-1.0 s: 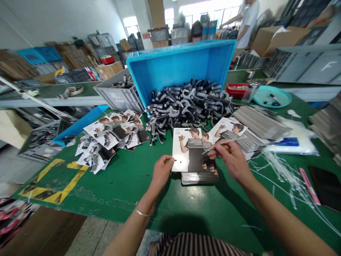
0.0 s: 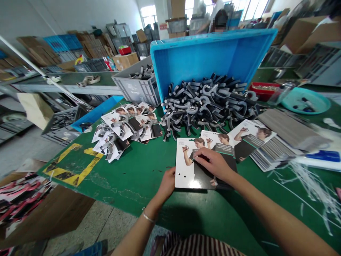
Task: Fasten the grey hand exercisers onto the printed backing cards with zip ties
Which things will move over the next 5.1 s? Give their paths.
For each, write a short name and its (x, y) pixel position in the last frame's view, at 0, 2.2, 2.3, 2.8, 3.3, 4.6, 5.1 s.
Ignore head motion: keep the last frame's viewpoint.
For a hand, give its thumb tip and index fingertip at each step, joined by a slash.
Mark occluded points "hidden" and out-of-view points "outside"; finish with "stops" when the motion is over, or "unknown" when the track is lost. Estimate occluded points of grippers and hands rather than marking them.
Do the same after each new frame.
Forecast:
printed backing card: (194, 164) (204, 163) (210, 156) (216, 168) (211, 171) (213, 171) (214, 173)
white zip tie: hidden (290, 190) (286, 186) (250, 163) (215, 165) (198, 158) (196, 162)
left hand: (186, 175)/(186, 171) (187, 175)/(186, 165) (191, 170)/(188, 160) (191, 164)/(189, 159) (194, 162)/(196, 158) (191, 168)/(195, 165) (194, 166)/(195, 160)
right hand: (197, 158)/(195, 159) (300, 196)/(301, 198) (295, 193)/(297, 196) (262, 171)/(257, 170) (218, 161)/(219, 161) (198, 157)/(196, 158) (199, 162)/(194, 160)

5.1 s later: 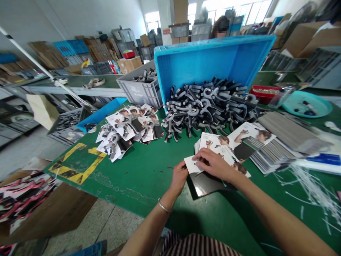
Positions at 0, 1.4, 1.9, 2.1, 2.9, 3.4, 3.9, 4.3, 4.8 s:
printed backing card: (213, 173) (213, 172) (211, 173) (214, 174) (222, 162) (221, 163) (227, 167) stops
grey hand exerciser: hidden hidden hidden hidden hidden hidden (230, 137) (224, 164) (222, 163)
white zip tie: (196, 162) (196, 164) (199, 168) (207, 164) (225, 177) (225, 177) (225, 177) (225, 177) hidden
left hand: (194, 166)/(195, 160) (195, 169)/(195, 161) (186, 156)/(187, 153) (196, 160)/(197, 156) (211, 175)/(203, 163) (204, 173)/(205, 174) (209, 154)/(206, 135) (211, 164)/(213, 156) (222, 155)/(224, 154)
right hand: (199, 162)/(194, 161) (198, 165)/(195, 162) (198, 161)/(198, 163) (211, 156)/(209, 157) unknown

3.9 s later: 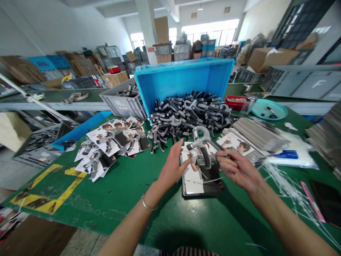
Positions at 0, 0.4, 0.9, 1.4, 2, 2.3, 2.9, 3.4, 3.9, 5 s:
grey hand exerciser: (205, 144) (203, 169) (202, 169) (201, 168) (201, 168) (201, 168) (207, 168) (199, 164) (202, 164) (196, 168)
left hand: (189, 161)/(185, 144) (192, 171)/(194, 163) (202, 161)/(203, 160) (201, 162)/(201, 162) (201, 164)/(202, 165) (202, 156)/(205, 160) (210, 169)/(209, 171) (213, 180)/(212, 178) (207, 168)/(206, 170) (188, 184)/(191, 183)
right hand: (224, 149)/(227, 153) (220, 170)/(216, 171) (204, 169)/(204, 170) (203, 170)/(204, 173) (203, 166)/(203, 169) (205, 166)/(202, 159) (206, 164)/(204, 162) (205, 164)/(201, 159) (205, 164)/(201, 160) (199, 181)/(197, 183)

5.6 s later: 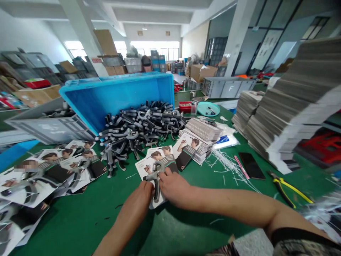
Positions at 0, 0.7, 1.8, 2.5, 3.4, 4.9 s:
printed backing card: (157, 178) (152, 177) (154, 176) (157, 176) (25, 185) (25, 185)
grey hand exerciser: (156, 176) (157, 172) (158, 173) (158, 173) hidden (26, 187)
printed backing card: (166, 154) (166, 154) (166, 154) (166, 154) (166, 154) (158, 182)
bunch of white zip ties: (226, 162) (226, 162) (226, 162) (226, 162) (218, 155) (209, 174)
left hand: (151, 192)/(153, 194) (150, 188)/(152, 186) (149, 189)/(151, 187) (152, 193)/(150, 189) (94, 173)/(91, 168) (146, 193)/(143, 189)
right hand: (161, 188)/(162, 185) (155, 187)/(155, 188) (154, 187)/(156, 188) (152, 188)/(152, 189) (220, 158)/(222, 159) (207, 168)/(208, 171)

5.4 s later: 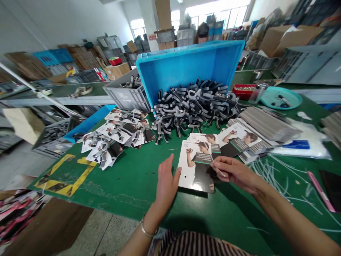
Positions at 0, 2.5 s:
printed backing card: (196, 166) (186, 166)
white zip tie: (217, 167) (189, 157)
left hand: (182, 169)/(177, 157) (179, 169)/(179, 165)
right hand: (215, 163)/(214, 167) (188, 158)/(186, 160)

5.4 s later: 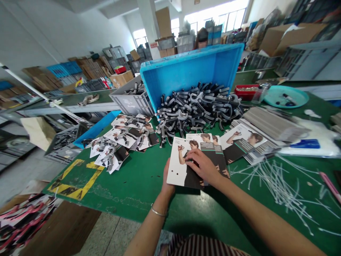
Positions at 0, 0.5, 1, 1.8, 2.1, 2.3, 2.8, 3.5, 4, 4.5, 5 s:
white zip tie: hidden hidden (242, 171) (198, 143) (184, 149) (187, 148) (185, 154) (182, 158) (180, 159) (180, 162) (184, 173)
right hand: (188, 163)/(186, 162) (222, 159)/(219, 156) (252, 176)/(253, 178) (196, 147)/(198, 148) (183, 150)/(182, 151) (184, 150)/(183, 151) (185, 154)/(182, 153) (181, 157)/(180, 157) (182, 157)/(179, 158) (180, 163)/(180, 164) (182, 168)/(178, 164)

